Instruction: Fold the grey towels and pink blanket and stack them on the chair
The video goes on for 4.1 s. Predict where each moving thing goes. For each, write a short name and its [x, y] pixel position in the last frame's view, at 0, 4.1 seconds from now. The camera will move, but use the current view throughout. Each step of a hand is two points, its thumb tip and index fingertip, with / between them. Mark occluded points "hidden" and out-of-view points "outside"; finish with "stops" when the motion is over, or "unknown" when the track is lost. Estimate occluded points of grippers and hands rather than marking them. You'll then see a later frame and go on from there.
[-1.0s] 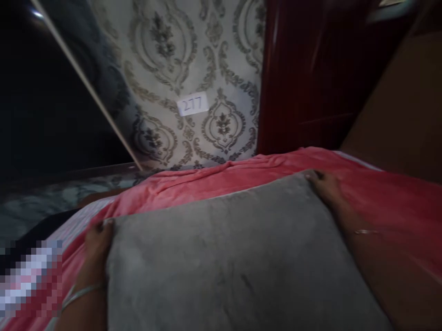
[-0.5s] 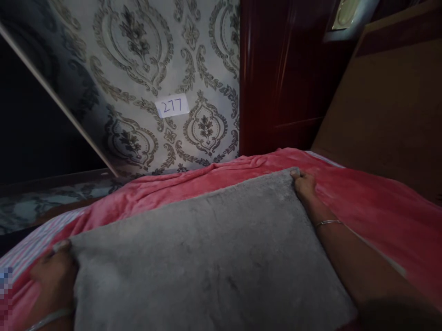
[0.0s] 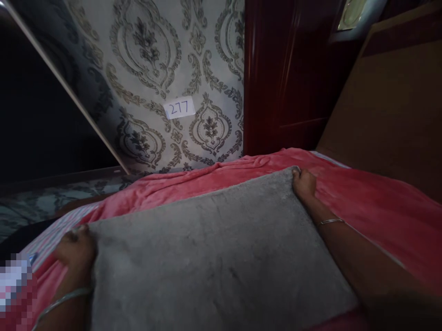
grey towel: [211, 253] [224, 242]
left hand: [84, 227]/[83, 232] [83, 286]/[90, 266]
right hand: [295, 170]/[295, 171] [340, 222]/[334, 208]

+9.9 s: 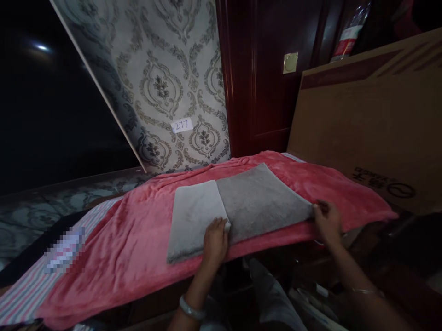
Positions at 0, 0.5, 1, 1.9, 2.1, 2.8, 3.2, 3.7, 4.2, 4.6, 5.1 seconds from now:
left hand: [222, 231]/[226, 219] [218, 239]/[225, 224] [218, 234]/[227, 223] [230, 238]/[236, 226] [233, 238]/[239, 228] [200, 248]/[197, 230] [198, 245]/[196, 230] [198, 207]/[200, 199] [195, 194]/[195, 187] [217, 200]/[221, 193] [220, 193]/[219, 183]
right hand: [313, 203]/[312, 203] [227, 191]/[227, 195] unknown

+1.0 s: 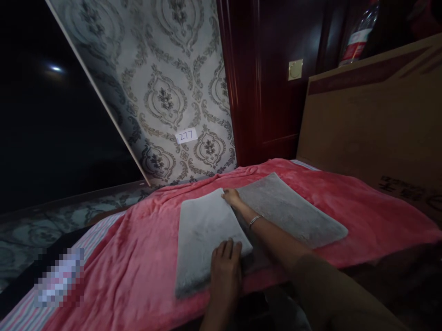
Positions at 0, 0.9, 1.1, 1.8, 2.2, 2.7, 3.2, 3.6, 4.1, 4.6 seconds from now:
left hand: [231, 258]/[240, 244] [245, 262]/[251, 247] [248, 262]/[254, 250] [211, 275]/[206, 252] [208, 272]/[205, 252] [206, 224]/[208, 213] [202, 207]/[201, 200] [227, 215]/[230, 207] [229, 206]/[227, 195] [222, 214]/[222, 205]

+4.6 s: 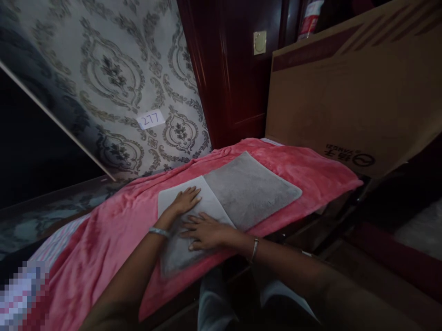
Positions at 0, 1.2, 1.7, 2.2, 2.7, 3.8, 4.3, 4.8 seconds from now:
grey towel: [220, 202] [216, 204] [216, 203] [212, 207] [199, 216] [202, 213] [200, 215] [197, 217]
left hand: [199, 198]/[199, 190] [224, 231]/[222, 214] [225, 233]/[223, 215] [223, 230]/[220, 214] [174, 216]/[179, 212] [175, 206]/[173, 193] [173, 206]/[168, 195] [194, 212]/[190, 200]
right hand: [188, 254]/[179, 238] [291, 191]/[295, 179] [290, 182]/[293, 182] [257, 173]/[256, 173] [199, 250]/[188, 245] [207, 247]/[192, 238] [197, 257]/[186, 244] [205, 234]/[199, 218]

